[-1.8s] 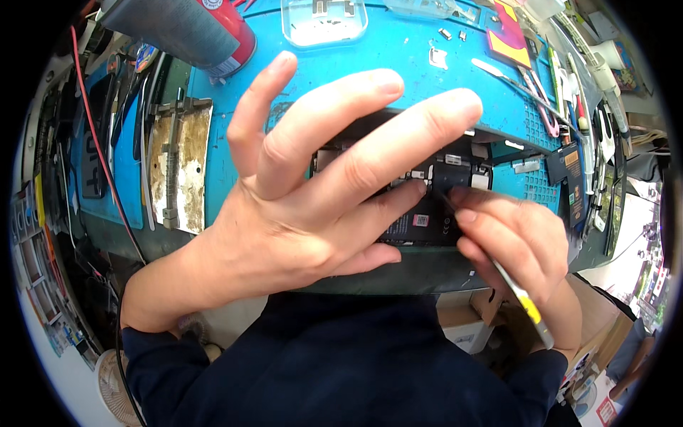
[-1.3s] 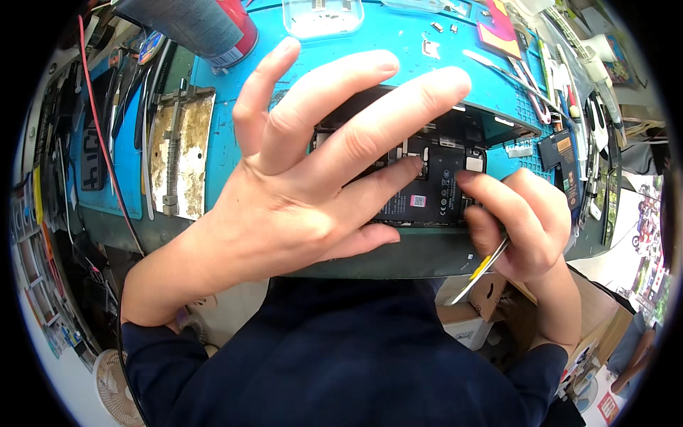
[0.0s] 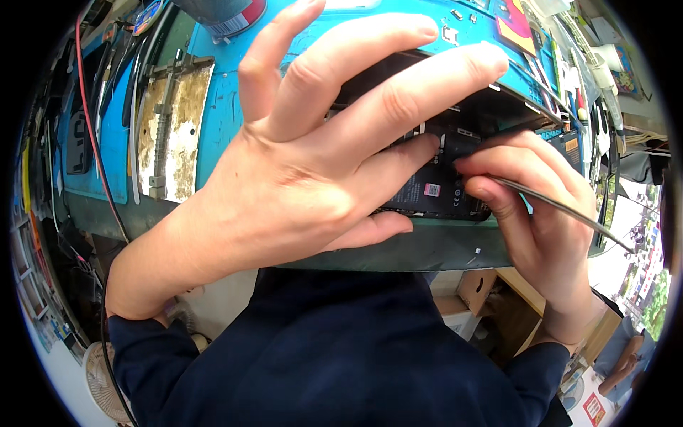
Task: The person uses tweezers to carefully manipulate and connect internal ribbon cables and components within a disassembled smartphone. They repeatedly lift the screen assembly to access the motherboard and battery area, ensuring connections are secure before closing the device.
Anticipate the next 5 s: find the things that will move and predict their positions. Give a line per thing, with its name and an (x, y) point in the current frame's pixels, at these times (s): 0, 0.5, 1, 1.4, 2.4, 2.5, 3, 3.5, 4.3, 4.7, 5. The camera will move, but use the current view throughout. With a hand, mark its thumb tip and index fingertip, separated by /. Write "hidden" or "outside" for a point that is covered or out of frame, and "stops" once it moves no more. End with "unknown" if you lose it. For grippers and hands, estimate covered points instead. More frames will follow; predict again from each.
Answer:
opened black smartphone: (418, 167) (418, 166) (417, 165) (416, 165) (342, 120) (344, 120) (387, 139) (398, 145) (419, 157) (425, 155) (416, 145)
metal tweezers with yellow band: (540, 199) (541, 195) (541, 190) (541, 195) (373, 142) (371, 140) (503, 165) (517, 181) (543, 239) (582, 235) (547, 212)
left hand: (410, 226)/(388, 151) (394, 231)/(375, 160) (395, 221)/(376, 151) (402, 215)/(389, 143) (333, 185)/(317, 123) (340, 187)/(327, 122) (374, 194)/(384, 133) unknown
right hand: (469, 185)/(472, 166) (472, 173)/(471, 162) (475, 168)/(472, 158) (476, 175)/(475, 163) (399, 171)/(407, 160) (403, 169)/(411, 161) (448, 157)/(456, 141) (462, 170)/(470, 153) (525, 205)/(512, 163) (600, 235)/(546, 189) (540, 203)/(519, 175)

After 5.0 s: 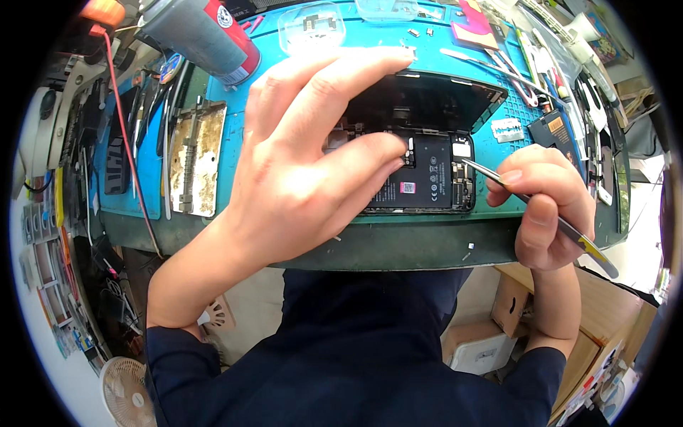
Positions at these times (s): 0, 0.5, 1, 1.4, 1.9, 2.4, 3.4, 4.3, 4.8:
opened black smartphone: (399, 163) (396, 167) (397, 167) (401, 168) (404, 169) (406, 168) (403, 169) (386, 163) (390, 149)
metal tweezers with yellow band: (542, 208) (507, 167) (505, 149) (506, 141) (505, 138) (509, 143) (507, 151) (501, 224) (491, 209)
left hand: (369, 162)/(381, 142) (367, 155)/(388, 139) (370, 149)/(388, 133) (384, 151)/(398, 139) (394, 155)/(401, 150) (389, 148)/(389, 143) (394, 146)/(387, 138) (320, 103)/(341, 27) (298, 144)/(324, 75)
right hand: (531, 199)/(507, 176) (459, 184)/(458, 152) (462, 159)/(449, 142) (465, 150)/(447, 140) (471, 150)/(453, 135) (481, 152)/(458, 138) (445, 159)/(451, 151) (471, 222)/(484, 194) (475, 186)/(489, 170)

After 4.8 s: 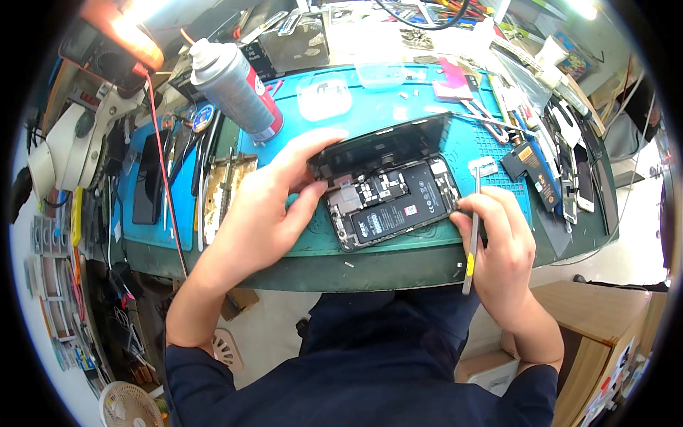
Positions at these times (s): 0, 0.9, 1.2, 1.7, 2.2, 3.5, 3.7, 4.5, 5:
opened black smartphone: (388, 192) (386, 190) (385, 189) (380, 185) (377, 186) (366, 159) (363, 160) (370, 189) (370, 170)
metal tweezers with yellow band: (474, 233) (450, 228) (462, 238) (422, 215) (423, 210) hidden hidden (467, 149) (467, 149)
left hand: (317, 190)/(337, 136) (328, 244)/(328, 175) (331, 249)/(330, 180) (337, 233)/(342, 184) (341, 237)/(343, 181) (341, 231)/(350, 179) (339, 229)/(347, 177) (334, 233)/(343, 169) (333, 236)/(348, 173)
right hand: (459, 216)/(468, 201) (429, 221)/(427, 197) (442, 181)/(437, 166) (414, 194)/(411, 179) (421, 191)/(416, 176) (425, 191)/(422, 181) (426, 190)/(422, 180) (430, 190)/(430, 178) (419, 188)/(427, 181)

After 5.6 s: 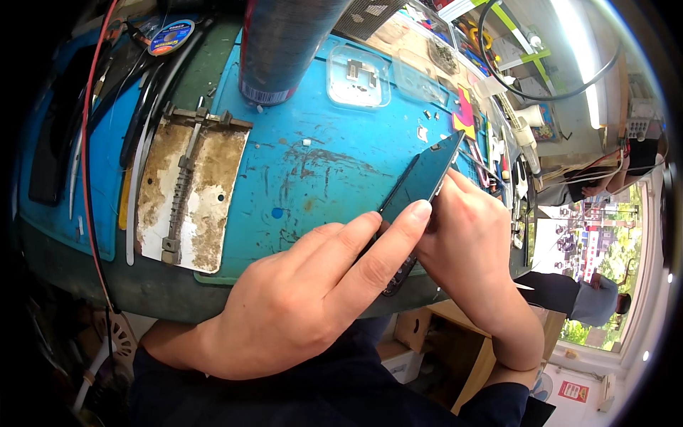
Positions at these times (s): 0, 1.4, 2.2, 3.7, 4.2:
opened black smartphone: (418, 203) (419, 196) (415, 215) (383, 211) (381, 215)
metal tweezers with yellow band: (463, 186) (463, 186) (463, 186) (418, 250) (420, 239)
left hand: (332, 253)/(404, 208) (336, 258)/(406, 212) (336, 262)/(395, 205) (295, 250)/(331, 173) (309, 254)/(335, 182)
right hand: (415, 207)/(429, 199) (406, 253)/(419, 208) (474, 224)/(484, 204) (430, 234)/(430, 205) (436, 224)/(443, 189)

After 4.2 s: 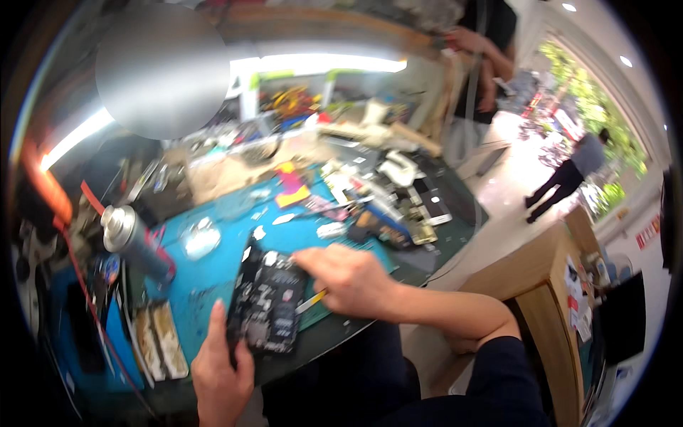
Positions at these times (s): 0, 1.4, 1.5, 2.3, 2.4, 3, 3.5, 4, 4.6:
opened black smartphone: (269, 301) (266, 297) (266, 298) (270, 299) (269, 300) (268, 299) (267, 313) (271, 315) (267, 307)
metal tweezers with yellow band: (320, 296) (334, 302) (334, 302) (336, 302) (336, 302) (338, 286) (374, 320) (348, 271) (334, 269)
left hand: (242, 346)/(222, 301) (251, 344)/(228, 301) (250, 345)/(228, 301) (249, 352)/(218, 306) (252, 353)/(220, 305) (248, 346)/(224, 300) (205, 317)/(204, 262) (228, 334)/(202, 300) (295, 343)/(259, 296)
right hand: (328, 278)/(304, 254) (319, 293)/(289, 279) (319, 292)/(289, 279) (314, 294)/(286, 280) (315, 294)/(287, 281) (326, 257)/(297, 247) (354, 295)/(330, 278) (310, 266)/(295, 252) (298, 261)/(285, 244)

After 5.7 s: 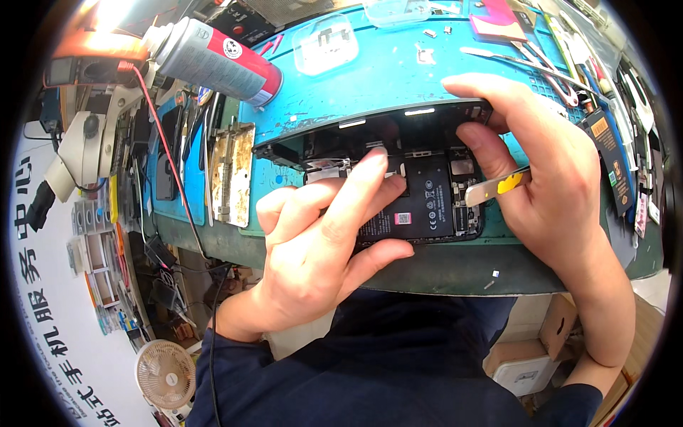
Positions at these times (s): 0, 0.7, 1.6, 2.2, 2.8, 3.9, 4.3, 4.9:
opened black smartphone: (382, 181) (394, 186) (399, 188) hidden hidden hidden hidden hidden
metal tweezers with yellow band: (514, 181) (620, 209) (515, 194) (518, 181) (511, 160) (510, 184) (513, 186) (514, 190)
left hand: (399, 253)/(367, 153) (407, 262)/(375, 188) (401, 257)/(383, 185) unknown
right hand: (474, 126)/(459, 86) (624, 143)/(557, 99) (447, 210)/(448, 173) (436, 194)/(444, 177) (428, 187)/(441, 178) (437, 199)/(443, 171) (439, 196)/(441, 171) (440, 193)/(442, 176)

